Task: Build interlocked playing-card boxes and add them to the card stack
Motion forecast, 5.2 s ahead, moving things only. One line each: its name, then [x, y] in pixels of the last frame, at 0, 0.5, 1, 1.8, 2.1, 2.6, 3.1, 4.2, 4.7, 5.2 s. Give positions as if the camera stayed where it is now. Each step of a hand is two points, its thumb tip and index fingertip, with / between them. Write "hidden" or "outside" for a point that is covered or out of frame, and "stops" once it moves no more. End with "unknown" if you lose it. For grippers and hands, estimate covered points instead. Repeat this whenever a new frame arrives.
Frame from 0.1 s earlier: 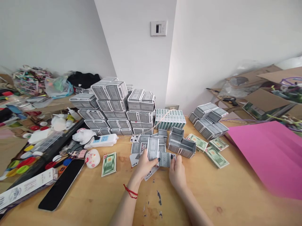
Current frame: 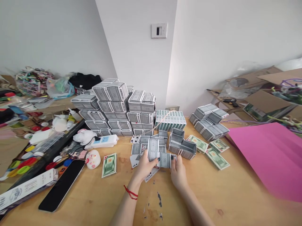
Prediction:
left hand: [159, 158]/[155, 151] [153, 151]/[151, 157] [151, 151]/[149, 157] [150, 152]/[150, 157] [150, 153]/[147, 159] [148, 152]/[148, 157] [149, 153]/[149, 159] [159, 158]/[156, 150] [158, 158]/[157, 151] [157, 159]/[148, 144]
right hand: [172, 159]/[174, 165] [171, 158]/[170, 163] [172, 158]/[168, 163] [171, 164]/[168, 155] [171, 165]/[169, 156] [169, 159]/[164, 154] [170, 161]/[166, 154] [168, 158]/[169, 161] [169, 159]/[169, 162] [167, 163]/[168, 166]

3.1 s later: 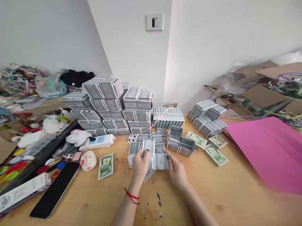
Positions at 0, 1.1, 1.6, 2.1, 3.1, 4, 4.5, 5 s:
interlocked folded playing-card piece: [154, 156] [157, 152] [156, 153] [154, 152] [158, 154] [159, 154] [158, 157] [157, 150]
left hand: [147, 152]/[147, 158] [157, 157]/[154, 149] [157, 157]/[155, 150] [155, 158]/[145, 143] [152, 151]/[150, 151] [152, 152]/[150, 150] [150, 149]/[148, 153] [151, 152]/[149, 144]
right hand: [168, 160]/[164, 152] [167, 157]/[167, 160] [168, 157]/[168, 161] [165, 161]/[167, 164] [173, 155]/[174, 165] [174, 153]/[171, 165] [171, 155]/[170, 162] [172, 155]/[168, 157]

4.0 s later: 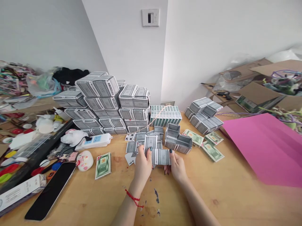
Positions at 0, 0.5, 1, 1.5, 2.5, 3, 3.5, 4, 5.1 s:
interlocked folded playing-card piece: [156, 153] [155, 155] [154, 148] [152, 156] [151, 155] [152, 157] [152, 158] [152, 158] [150, 153]
left hand: [150, 150]/[148, 148] [147, 147]/[146, 151] [148, 150]/[146, 142] [143, 148]/[144, 139] [147, 151]/[141, 143] [151, 151]/[149, 145] [150, 153]/[148, 148] [152, 154]/[149, 147] [147, 151]/[149, 148]
right hand: [171, 151]/[168, 163] [169, 153]/[168, 160] [170, 152]/[165, 155] [168, 153]/[168, 145] [165, 154]/[165, 156] [165, 156]/[169, 160] [165, 157]/[168, 162] [165, 157]/[168, 162] [165, 156]/[164, 156]

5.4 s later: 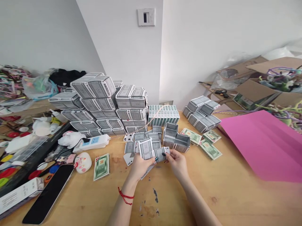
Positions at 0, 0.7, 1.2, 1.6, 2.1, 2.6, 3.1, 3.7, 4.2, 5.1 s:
interlocked folded playing-card piece: [151, 152] [150, 151] [152, 151] [149, 149] [157, 155] [157, 154] [146, 148] [140, 144] stops
two of spades playing card: [146, 172] hidden hidden hidden hidden hidden hidden [141, 166] [140, 166] [155, 160]
left hand: [156, 157]/[155, 151] [156, 155]/[154, 151] [157, 155]/[157, 153] [153, 154]/[152, 151] [163, 159]/[162, 153] [162, 158]/[161, 152] [143, 147]/[147, 146] [142, 146]/[140, 150] [140, 147]/[139, 146] [141, 147]/[137, 155]
right hand: [165, 153]/[164, 153] [166, 152]/[162, 150] [167, 158]/[164, 152] [168, 151]/[161, 149] [172, 150]/[169, 157] [173, 151]/[168, 156] [163, 155]/[158, 158] [141, 171]/[143, 160] [144, 168]/[145, 168] [164, 158]/[163, 166]

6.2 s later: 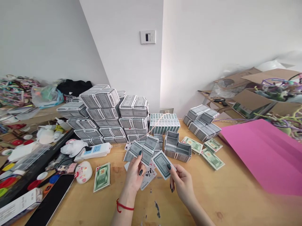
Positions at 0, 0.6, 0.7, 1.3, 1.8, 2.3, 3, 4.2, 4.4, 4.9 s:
interlocked folded playing-card piece: [143, 151] [145, 151] [145, 151] [142, 151] [144, 151] [145, 151] [148, 152] [155, 167] stops
two of spades playing card: [163, 164] [160, 170] [160, 170] [164, 164] [163, 163] [163, 163] [163, 167] [169, 169] [168, 167] [171, 166]
left hand: [142, 155]/[139, 165] [144, 154]/[142, 162] [143, 154]/[142, 162] [142, 155]/[138, 162] [143, 154]/[142, 161] [144, 154]/[142, 164] [147, 155]/[147, 165] [148, 156]/[153, 152] [149, 156]/[151, 157] [154, 163]/[152, 169]
right hand: [171, 166]/[168, 173] [166, 170]/[164, 177] [167, 168]/[163, 175] [170, 166]/[169, 159] [168, 170]/[163, 166] [168, 171]/[162, 172] [166, 170]/[164, 179] [173, 169]/[168, 159] [176, 164]/[170, 155] [173, 164]/[170, 164]

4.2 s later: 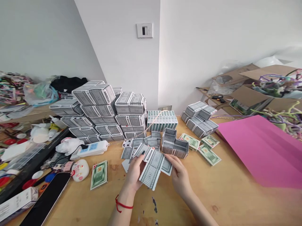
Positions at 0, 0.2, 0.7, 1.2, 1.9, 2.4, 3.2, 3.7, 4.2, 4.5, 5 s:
interlocked folded playing-card piece: [152, 164] [152, 164] [154, 164] [153, 163] [157, 166] [160, 166] [158, 170] [154, 173] [156, 173] [159, 172] [160, 174]
two of spades playing card: [166, 166] [165, 163] [168, 163] [169, 162] [172, 165] [173, 165] [170, 167] [166, 170] [168, 170] [170, 170] [170, 171]
left hand: [145, 153]/[150, 149] [146, 153]/[148, 154] [151, 160]/[149, 166] [149, 158]/[148, 163] [152, 160]/[153, 163] [154, 162]/[152, 171] [146, 158]/[151, 150] [146, 156]/[149, 153] [147, 155]/[155, 154] [150, 158]/[156, 155] [149, 157]/[157, 155]
right hand: [170, 166]/[165, 156] [173, 161]/[167, 152] [169, 161]/[167, 160] [171, 160]/[170, 161] [171, 162]/[168, 161] [173, 159]/[172, 166] [169, 160]/[168, 168] [165, 163]/[165, 173] [167, 162]/[167, 173] stops

